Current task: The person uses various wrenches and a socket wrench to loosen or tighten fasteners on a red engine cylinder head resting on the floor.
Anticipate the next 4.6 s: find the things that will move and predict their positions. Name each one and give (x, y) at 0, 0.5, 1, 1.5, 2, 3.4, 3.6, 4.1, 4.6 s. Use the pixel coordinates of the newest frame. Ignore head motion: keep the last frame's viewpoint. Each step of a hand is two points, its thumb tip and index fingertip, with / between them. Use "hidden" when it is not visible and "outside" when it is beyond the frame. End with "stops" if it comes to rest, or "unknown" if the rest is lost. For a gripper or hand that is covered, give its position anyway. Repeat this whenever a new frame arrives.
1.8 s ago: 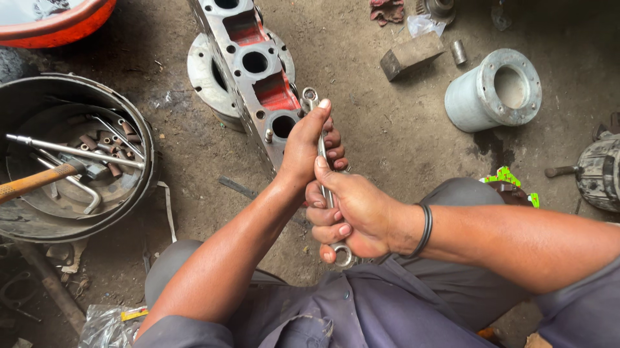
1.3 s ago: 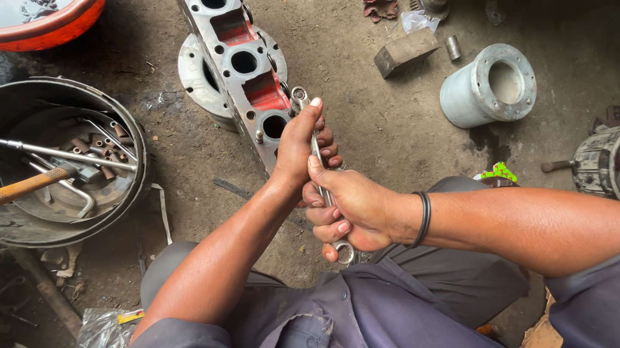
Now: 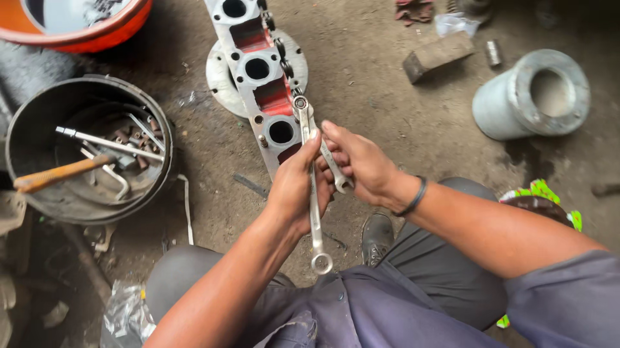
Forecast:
long double ring wrench: (312, 186) (311, 184) (317, 185) (321, 185) (334, 186) (414, 95) (305, 60) (249, 89) (248, 95)
short open-end wrench: (327, 155) (330, 146) (329, 147) (325, 148) (320, 159) (330, 143) (332, 93) (295, 109) (301, 101)
left hand: (314, 133)/(337, 144) (312, 195)/(328, 206) (336, 190)/(326, 184) (344, 190)/(330, 184) (346, 194)/(327, 193) (447, 93)/(458, 94) (346, 122)/(351, 114) (257, 122)/(262, 113) (266, 124)/(266, 118)
right hand: (331, 125)/(318, 151) (318, 135)/(293, 151) (316, 147)/(306, 162) (319, 140)/(306, 166) (326, 124)/(298, 165) (318, 138)/(319, 152) (314, 118)/(319, 113) (293, 109)/(296, 96) (291, 112)/(295, 93)

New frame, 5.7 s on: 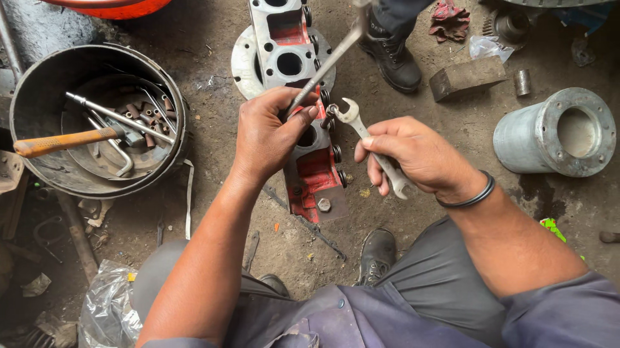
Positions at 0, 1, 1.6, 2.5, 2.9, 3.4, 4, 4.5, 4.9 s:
long double ring wrench: (306, 92) (309, 93) (305, 95) (295, 77) (301, 83) (304, 86) (304, 75) (294, 81) (291, 84)
short open-end wrench: (374, 148) (349, 116) (344, 131) (331, 125) (338, 119) (337, 136) (381, 79) (343, 116) (343, 116)
left hand: (311, 109)/(311, 99) (310, 111)/(317, 87) (309, 111)/(314, 89) (300, 95)/(306, 68) (304, 101)/(309, 75) (307, 105)/(311, 79) (302, 101)/(308, 84) (297, 100)/(302, 82) (295, 100)/(298, 84)
right hand: (368, 139)/(360, 159) (323, 113)/(346, 104) (321, 120)/(328, 97) (330, 104)/(323, 90) (320, 110)/(327, 89) (327, 113)/(319, 96) (350, 95)/(348, 95) (317, 120)/(323, 96) (327, 117)/(332, 99)

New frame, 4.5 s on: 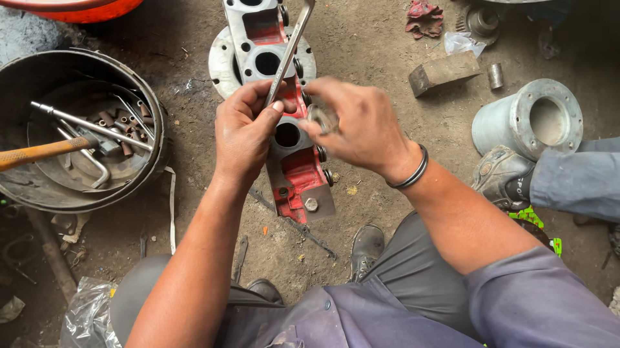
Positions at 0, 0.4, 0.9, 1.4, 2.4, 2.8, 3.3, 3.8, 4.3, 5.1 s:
short open-end wrench: (326, 118) (327, 118) (330, 112) (332, 105) (335, 121) (341, 114) (340, 122) (340, 123) (335, 110) (335, 108)
right hand: (301, 123)/(306, 99) (311, 119)/(315, 101) (309, 119)/(314, 98) (310, 117)/(315, 92) (313, 122)/(312, 99) (312, 121)/(314, 96) (317, 122)/(313, 97) (318, 120)/(317, 100) (314, 115)/(319, 96) (312, 116)/(321, 96)

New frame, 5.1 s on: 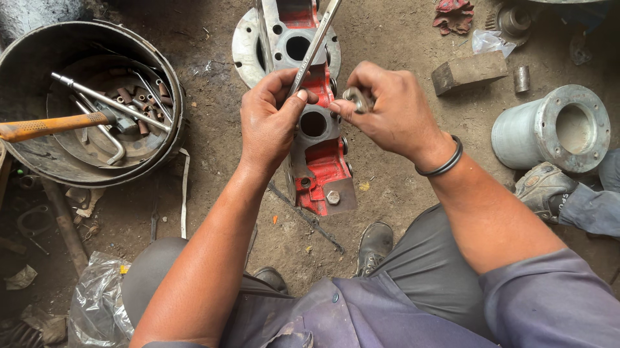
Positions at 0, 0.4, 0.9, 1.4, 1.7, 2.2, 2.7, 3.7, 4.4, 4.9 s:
long double ring wrench: (297, 81) (297, 81) (300, 82) (299, 83) (300, 83) (284, 93) (308, 117) (301, 97) stops
short open-end wrench: (359, 101) (363, 107) (360, 101) (359, 101) (356, 108) (364, 105) (360, 109) (365, 107) (366, 104) (372, 101)
left hand: (303, 92)/(307, 74) (303, 94)/(307, 76) (305, 95)/(308, 77) (305, 94)/(309, 76) (306, 95)/(309, 77) (308, 110)/(289, 116) (313, 129)/(292, 127) (293, 99)/(297, 116) stops
right hand: (335, 108)/(346, 87) (337, 110)/(342, 88) (332, 107)/(351, 90) (332, 111)/(348, 85) (331, 113)/(347, 87) (332, 108)/(361, 94) (334, 105)/(353, 94) (342, 107)/(351, 88) (343, 100)/(353, 88) (343, 94)/(354, 83)

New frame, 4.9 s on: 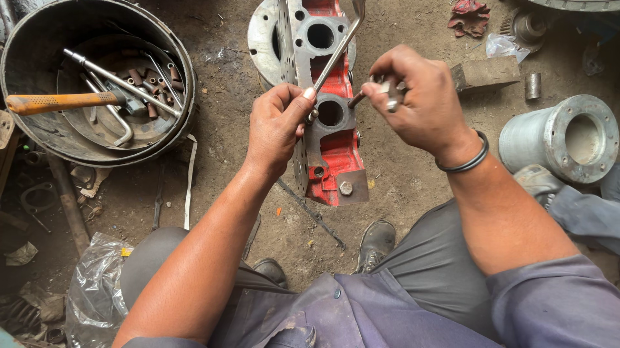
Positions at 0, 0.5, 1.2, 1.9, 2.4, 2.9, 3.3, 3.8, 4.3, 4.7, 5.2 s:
long double ring wrench: (318, 85) (302, 93) (308, 95) (310, 96) (308, 95) (300, 82) (302, 80) (298, 79) (280, 68) (285, 71) (271, 69)
short open-end wrench: (393, 95) (333, 128) (334, 126) (346, 123) (361, 126) (355, 127) (348, 133) (356, 128) (363, 123) (352, 130) (370, 119)
small steel hex nut: (378, 80) (316, 116) (320, 115) (323, 114) (321, 113) (319, 114) (317, 115) (319, 112) (314, 113) stops
left hand: (312, 92)/(313, 104) (307, 103)/(307, 92) (318, 105)/(315, 92) (314, 105)/(314, 93) (323, 123)/(315, 87) (330, 130)/(290, 64) (330, 133)/(282, 58) (329, 123)/(284, 56) (317, 113)/(269, 55) (319, 120)/(272, 55) (306, 108)/(255, 47)
right hand: (364, 86)/(376, 75) (315, 118)/(316, 102) (317, 123)/(312, 101) (319, 123)/(316, 105) (329, 147)/(316, 106) (329, 155)/(307, 103) (327, 156)/(307, 100) (330, 151)/(314, 104) (331, 150)/(317, 107) (324, 152)/(312, 105) (330, 143)/(326, 120)

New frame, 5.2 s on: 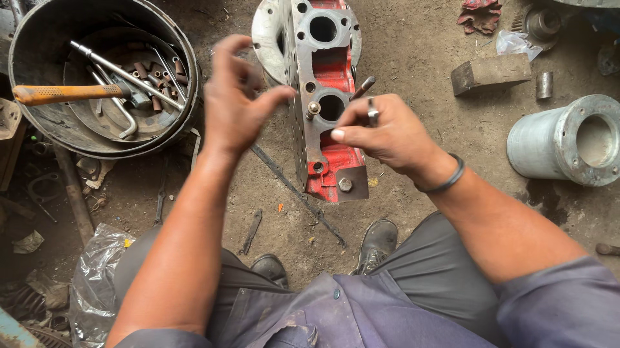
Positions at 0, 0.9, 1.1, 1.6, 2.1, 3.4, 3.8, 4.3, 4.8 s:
long double ring wrench: (272, 63) (244, 59) (269, 66) (280, 75) (293, 80) (304, 72) stops
short open-end wrench: (372, 114) (372, 116) (368, 112) (332, 116) (320, 108) (309, 106) (311, 105) (317, 100) (323, 101)
small steel hex nut: hidden hidden (350, 122) (309, 107) (303, 109) hidden hidden hidden (305, 108)
left hand: (308, 103)/(256, 40) (292, 86)/(245, 40) (301, 91)/(259, 50) (303, 96)/(274, 57) (300, 105)/(290, 71) (300, 105)/(300, 80) stops
right hand: (331, 138)/(328, 115) (343, 132)/(334, 119) (358, 132)/(341, 116) (326, 117)/(316, 97) (319, 113)/(307, 97) (319, 112)/(309, 96) (319, 112)/(307, 95) (311, 112)/(318, 99) (314, 113)/(314, 99)

